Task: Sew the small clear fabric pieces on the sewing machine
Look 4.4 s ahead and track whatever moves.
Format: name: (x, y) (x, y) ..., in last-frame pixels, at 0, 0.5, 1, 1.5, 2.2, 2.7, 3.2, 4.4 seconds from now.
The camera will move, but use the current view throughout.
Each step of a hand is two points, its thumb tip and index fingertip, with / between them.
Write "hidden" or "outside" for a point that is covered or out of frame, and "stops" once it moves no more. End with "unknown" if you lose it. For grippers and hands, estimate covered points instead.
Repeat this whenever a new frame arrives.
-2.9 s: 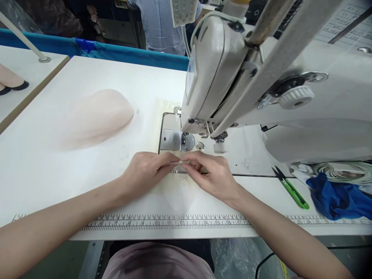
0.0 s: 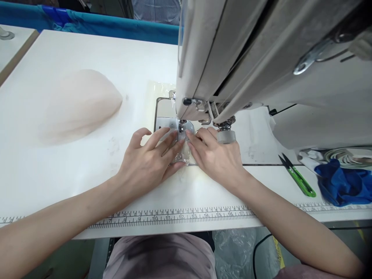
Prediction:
sheer pale pink fabric piece: (181, 144) (182, 144) (182, 146) (185, 156) (182, 141) (184, 157) (184, 148) (183, 147)
left hand: (183, 158)/(186, 141) (184, 158)/(187, 142) (184, 156)/(185, 138) (157, 164)/(166, 169) (185, 146)/(164, 156) (175, 169)/(186, 160) (175, 157)/(186, 147) (175, 158)/(188, 150)
right hand: (196, 144)/(189, 136) (196, 142)/(189, 135) (196, 139)/(191, 131) (201, 161)/(200, 167) (197, 141)/(191, 143) (197, 156)/(191, 162) (195, 146)/(188, 151) (192, 149)/(185, 152)

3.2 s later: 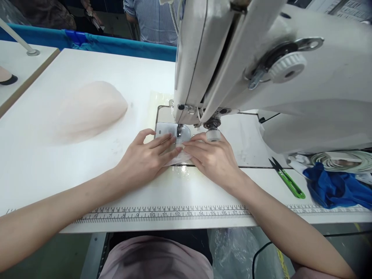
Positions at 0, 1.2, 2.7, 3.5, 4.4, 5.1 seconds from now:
sheer pale pink fabric piece: (181, 149) (181, 148) (179, 141) (178, 138) (180, 145) (181, 144)
left hand: (173, 157)/(183, 148) (173, 158)/(184, 151) (172, 147)/(180, 139) (174, 147)/(177, 131) (174, 150)/(180, 143) (176, 154)/(182, 143)
right hand: (191, 148)/(185, 152) (188, 150)/(182, 153) (189, 142)/(184, 143) (192, 140)/(184, 137) (197, 148)/(185, 145) (194, 145)/(185, 138)

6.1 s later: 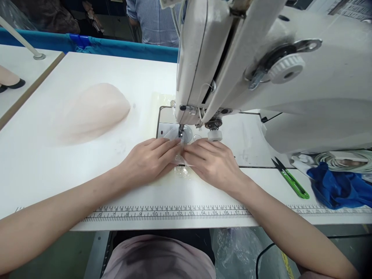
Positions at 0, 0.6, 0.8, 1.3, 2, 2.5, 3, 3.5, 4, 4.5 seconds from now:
sheer pale pink fabric piece: (181, 149) (182, 146) (181, 147) (184, 142) (179, 151) (180, 145) (180, 144) (179, 142) stops
left hand: (177, 158)/(181, 149) (178, 145)/(183, 145) (178, 156)/(183, 149) (178, 146)/(183, 146) (177, 155)/(183, 150) (174, 161)/(183, 152) (174, 157)/(184, 151) (173, 155)/(185, 149) (176, 158)/(182, 147) (177, 154)/(182, 144)
right hand: (188, 156)/(185, 156) (192, 145)/(190, 148) (188, 156)/(185, 157) (192, 142)/(191, 147) (187, 155)/(184, 157) (191, 157)/(186, 164) (192, 155)/(185, 160) (190, 151)/(183, 152) (188, 151)/(182, 148) (187, 148)/(183, 144)

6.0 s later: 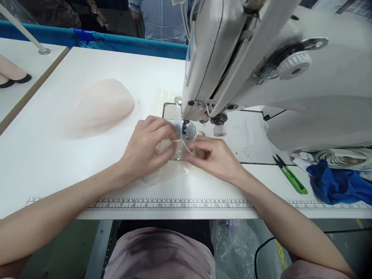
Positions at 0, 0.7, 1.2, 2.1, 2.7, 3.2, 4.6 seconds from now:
left hand: (173, 142)/(172, 143) (166, 144)/(178, 145) (186, 151)/(169, 154) (174, 149)/(186, 146) (172, 144)/(180, 147) (177, 145)/(186, 146) (180, 156)/(175, 161)
right hand: (183, 157)/(185, 154) (189, 149)/(190, 144) (184, 150)/(186, 145) (184, 153)/(188, 152) (189, 151)/(185, 146) (188, 152)/(188, 147) (188, 155)/(185, 160)

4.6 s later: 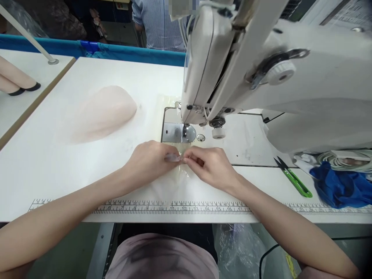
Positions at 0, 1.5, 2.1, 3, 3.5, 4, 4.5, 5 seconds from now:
sheer pale pink fabric piece: (176, 158) (185, 146) (186, 144) (186, 140) (186, 145) (185, 142) (185, 139) (186, 137)
left hand: (180, 159)/(175, 164) (185, 153)/(187, 141) (185, 151)/(187, 138) (179, 138)/(181, 145) (182, 155)/(188, 149) (179, 150)/(191, 144) (177, 152)/(188, 148) (179, 150)/(187, 143)
right hand: (188, 157)/(185, 163) (195, 150)/(188, 140) (197, 147)/(189, 138) (194, 138)/(192, 140) (195, 149)/(194, 155) (195, 144)/(191, 147) (199, 144)/(189, 141) (200, 142)/(190, 139)

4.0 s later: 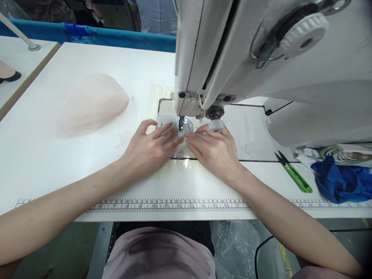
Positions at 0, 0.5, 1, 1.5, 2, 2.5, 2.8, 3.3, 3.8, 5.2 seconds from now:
left hand: (174, 144)/(186, 138) (172, 147)/(184, 142) (174, 145)/(183, 137) (174, 141)/(183, 134) (174, 145)/(165, 137) (167, 135)/(178, 135) (168, 139)/(181, 136) (170, 143)/(185, 136) (170, 141)/(185, 135) (171, 142)/(183, 134)
right hand: (191, 138)/(187, 142) (196, 138)/(185, 135) (197, 136)/(186, 133) (199, 135)/(186, 129) (189, 143)/(178, 138) (184, 146)/(179, 144) (190, 136)/(188, 132) (188, 135)/(185, 129) (187, 138)/(186, 131) (191, 140)/(185, 138)

